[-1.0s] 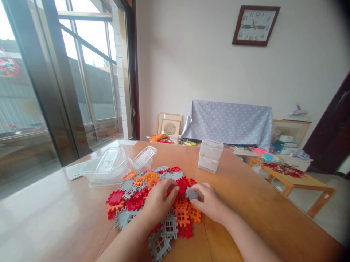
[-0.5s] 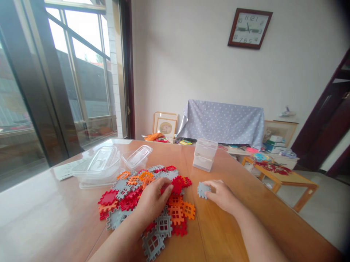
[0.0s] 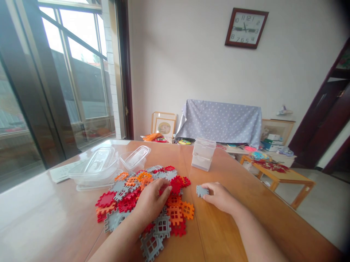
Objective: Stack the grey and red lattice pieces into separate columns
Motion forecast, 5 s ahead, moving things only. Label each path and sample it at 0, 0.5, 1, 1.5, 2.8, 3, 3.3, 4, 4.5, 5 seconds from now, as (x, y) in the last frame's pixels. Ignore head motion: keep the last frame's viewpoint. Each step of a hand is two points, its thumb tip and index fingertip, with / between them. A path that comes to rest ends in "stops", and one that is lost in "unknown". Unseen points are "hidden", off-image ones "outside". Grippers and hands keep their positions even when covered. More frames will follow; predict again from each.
red lattice piece: hidden hidden hidden hidden hidden hidden (196, 180) (198, 183) (189, 195) hidden
left hand: (170, 187)/(171, 189) (174, 199)/(177, 200) (166, 187)/(163, 193) (167, 178)/(169, 174) (177, 173)/(177, 166) (190, 175)/(191, 173) (193, 180)/(193, 177) (197, 186)/(197, 181) (168, 168)/(164, 165) (178, 186)/(180, 180)
right hand: (205, 196)/(200, 191) (198, 191)/(193, 186) (193, 192)/(189, 190) (197, 189)/(193, 189) (201, 187)/(196, 184) (198, 192)/(197, 175) (199, 191)/(198, 174) (200, 191)/(197, 176) (193, 204)/(189, 188) (209, 181)/(206, 176)

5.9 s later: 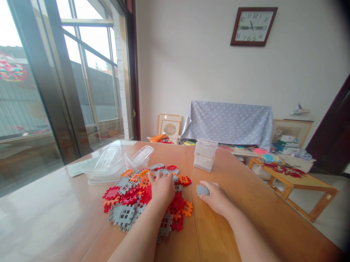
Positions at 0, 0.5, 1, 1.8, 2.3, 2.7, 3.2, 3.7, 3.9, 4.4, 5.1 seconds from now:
solid grey lattice piece: hidden hidden (187, 179) (203, 188) (202, 189) stops
left hand: (173, 183)/(175, 181) (171, 184)/(174, 178) (180, 184)/(186, 170) (181, 185)/(184, 172) (180, 182)/(181, 171) (174, 185)/(180, 179) (162, 169)/(163, 165) (154, 166)/(153, 164) (151, 164)/(152, 164) (130, 162)/(134, 161) (132, 161)/(136, 161)
right hand: (203, 195)/(200, 183) (201, 188)/(200, 179) (201, 187)/(199, 172) (205, 193)/(203, 180) (203, 195)/(201, 184) (203, 187)/(202, 179) (167, 242)/(163, 198) (166, 217)/(163, 202) (165, 208)/(163, 202) (151, 195)/(157, 183) (157, 181)/(158, 178)

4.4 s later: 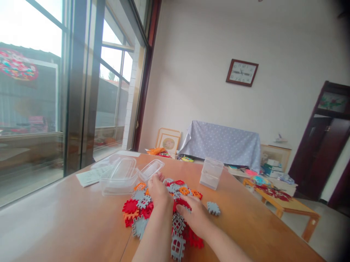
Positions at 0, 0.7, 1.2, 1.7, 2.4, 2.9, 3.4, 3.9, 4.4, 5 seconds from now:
solid grey lattice piece: hidden hidden hidden (171, 187) (191, 193) (211, 198) (215, 205) stops
left hand: (157, 175)/(159, 174) (157, 174)/(158, 174) (159, 174)/(159, 176) (164, 175)/(164, 177) (187, 191)/(185, 190) (192, 190)/(189, 191) (190, 186)/(186, 188) (189, 185)/(185, 187) (189, 184)/(185, 187) (167, 178)/(164, 178)
right hand: (179, 208)/(180, 197) (179, 195)/(178, 192) (170, 193)/(168, 185) (174, 188)/(170, 184) (193, 199)/(190, 183) (213, 205)/(208, 193) (219, 210)/(213, 201) (218, 212)/(214, 198) (217, 212)/(213, 202) (191, 193)/(187, 191)

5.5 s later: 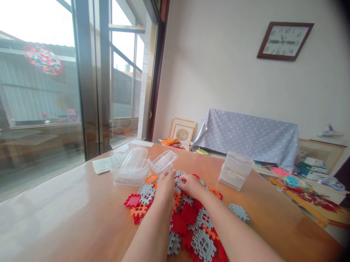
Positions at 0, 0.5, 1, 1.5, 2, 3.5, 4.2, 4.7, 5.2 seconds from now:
solid grey lattice piece: hidden (185, 178) (202, 191) (239, 203) (238, 210) stops
right hand: (181, 186)/(180, 184) (192, 178)/(187, 178) (205, 201)/(201, 185) (246, 211)/(240, 195) (247, 222)/(239, 202) (204, 245)/(200, 201) (198, 222)/(200, 207) (201, 220)/(196, 205) (193, 216)/(190, 206)

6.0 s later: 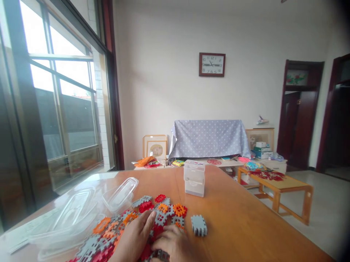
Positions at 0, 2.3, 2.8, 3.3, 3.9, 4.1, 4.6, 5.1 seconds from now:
solid grey lattice piece: hidden hidden hidden hidden hidden hidden (146, 219) (165, 225)
right hand: outside/(151, 252) (161, 258)/(157, 222) (166, 256)/(155, 228) (168, 245)/(165, 218) (165, 249)/(160, 227) (164, 249)/(160, 227) (165, 241)/(164, 223) (170, 232)/(170, 216)

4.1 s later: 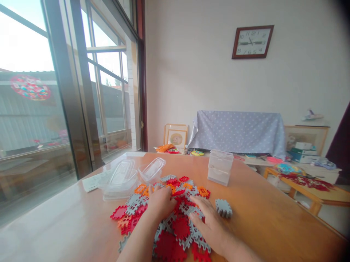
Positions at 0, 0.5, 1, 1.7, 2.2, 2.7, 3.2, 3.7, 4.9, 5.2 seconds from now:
solid grey lattice piece: hidden (180, 188) (198, 195) (215, 194) (223, 202) (224, 204) (224, 204) (224, 203) (223, 206) (223, 206)
left hand: (171, 199)/(171, 200) (180, 189)/(181, 188) (191, 202)/(196, 190) (195, 191)/(191, 189) (191, 189)/(188, 190) (191, 189)/(189, 191) (191, 189)/(188, 191) (190, 188)/(188, 190) (168, 190)/(162, 186) (174, 197)/(172, 189)
right hand: (194, 214)/(190, 198) (196, 208)/(193, 195) (203, 202)/(200, 190) (218, 202)/(213, 184) (228, 211)/(220, 192) (225, 213)/(219, 192) (225, 213)/(219, 192) (225, 213)/(219, 194) (197, 238)/(190, 205) (188, 249)/(182, 214)

